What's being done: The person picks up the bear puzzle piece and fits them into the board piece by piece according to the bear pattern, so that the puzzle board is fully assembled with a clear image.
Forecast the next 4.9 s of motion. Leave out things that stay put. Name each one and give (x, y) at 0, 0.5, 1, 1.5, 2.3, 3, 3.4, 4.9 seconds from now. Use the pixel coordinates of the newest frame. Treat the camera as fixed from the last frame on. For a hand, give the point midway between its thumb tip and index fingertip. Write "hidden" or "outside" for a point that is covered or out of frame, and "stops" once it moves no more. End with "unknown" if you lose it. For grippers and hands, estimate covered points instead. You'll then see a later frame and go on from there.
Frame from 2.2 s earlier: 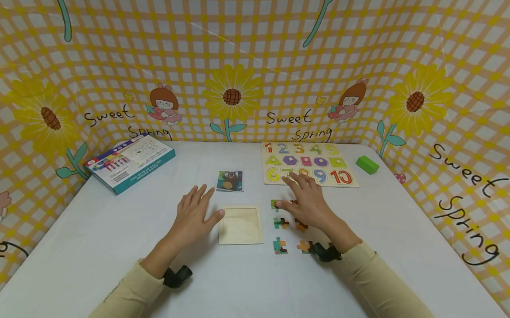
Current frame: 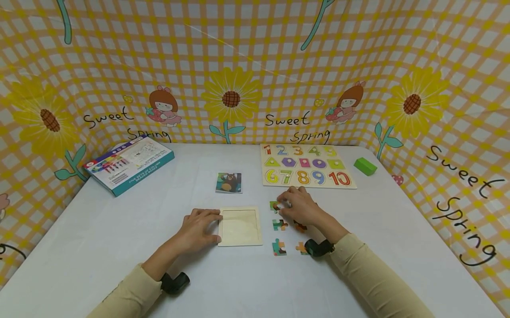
lime green corner puzzle piece: (275, 206) (275, 206) (275, 206) (274, 206) (258, 209) (242, 214) (239, 216) (235, 216)
right hand: (291, 206) (291, 206) (291, 206) (292, 204) (276, 207) (261, 212) (257, 213) (254, 214)

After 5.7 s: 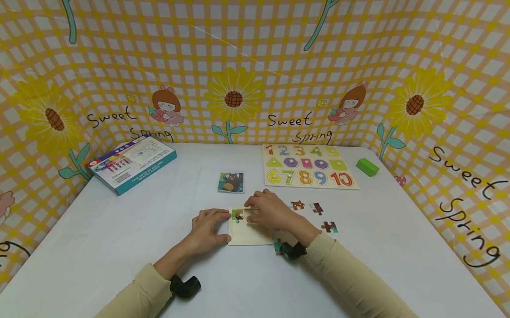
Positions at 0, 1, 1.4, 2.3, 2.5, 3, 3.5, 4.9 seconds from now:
brown bear face puzzle piece: (298, 205) (298, 205) (298, 205) (298, 205) (298, 205) (297, 205) (295, 203) (262, 211)
right hand: (260, 213) (303, 204) (310, 203) (312, 204) (311, 204) (311, 204) (309, 202) (278, 211)

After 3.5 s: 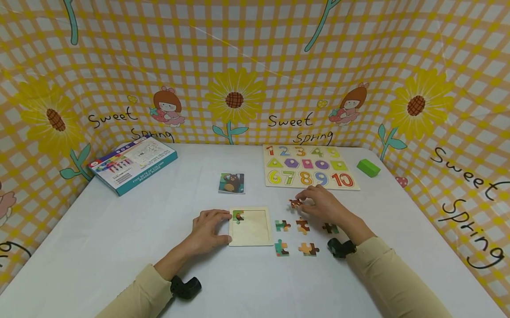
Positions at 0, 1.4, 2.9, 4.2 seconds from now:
brown bear face puzzle piece: (296, 204) (263, 212) (249, 215) (249, 215)
right hand: (310, 203) (279, 212) (266, 214) (266, 215)

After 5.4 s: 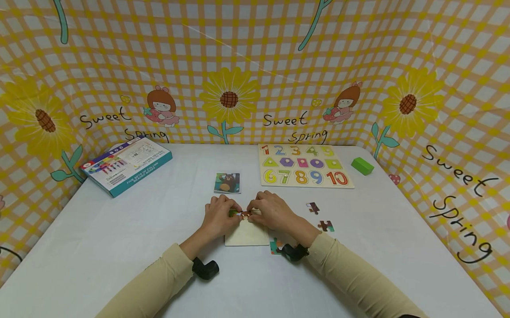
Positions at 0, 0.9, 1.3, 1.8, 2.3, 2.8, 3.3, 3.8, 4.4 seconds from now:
dark purple corner puzzle piece: (312, 208) (312, 208) (312, 208) (312, 208) (312, 208) (313, 207) (313, 208) (312, 206) (299, 206)
right hand: (262, 214) (270, 209) (292, 204) (316, 203) (326, 205) (328, 205) (329, 206) (328, 205) (315, 206)

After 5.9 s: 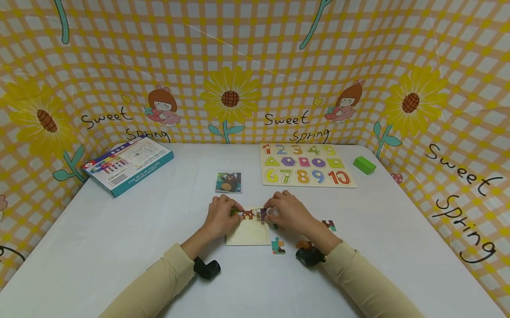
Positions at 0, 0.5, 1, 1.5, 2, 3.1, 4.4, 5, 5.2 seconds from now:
left hand: (257, 213) (257, 212) (257, 212) (267, 212) (268, 213) (267, 213) (245, 220) stops

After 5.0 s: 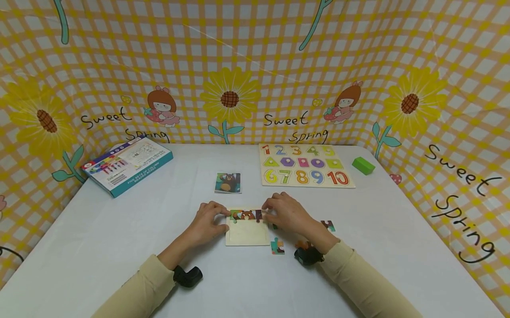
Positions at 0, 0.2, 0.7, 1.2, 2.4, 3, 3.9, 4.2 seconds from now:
teal edge puzzle piece: (276, 225) (276, 225) (276, 225) (278, 225) (264, 225) (247, 225) (236, 225) (235, 225)
right hand: (277, 214) (281, 217) (291, 223) (292, 224) (280, 223) (262, 221) (252, 224) (251, 224)

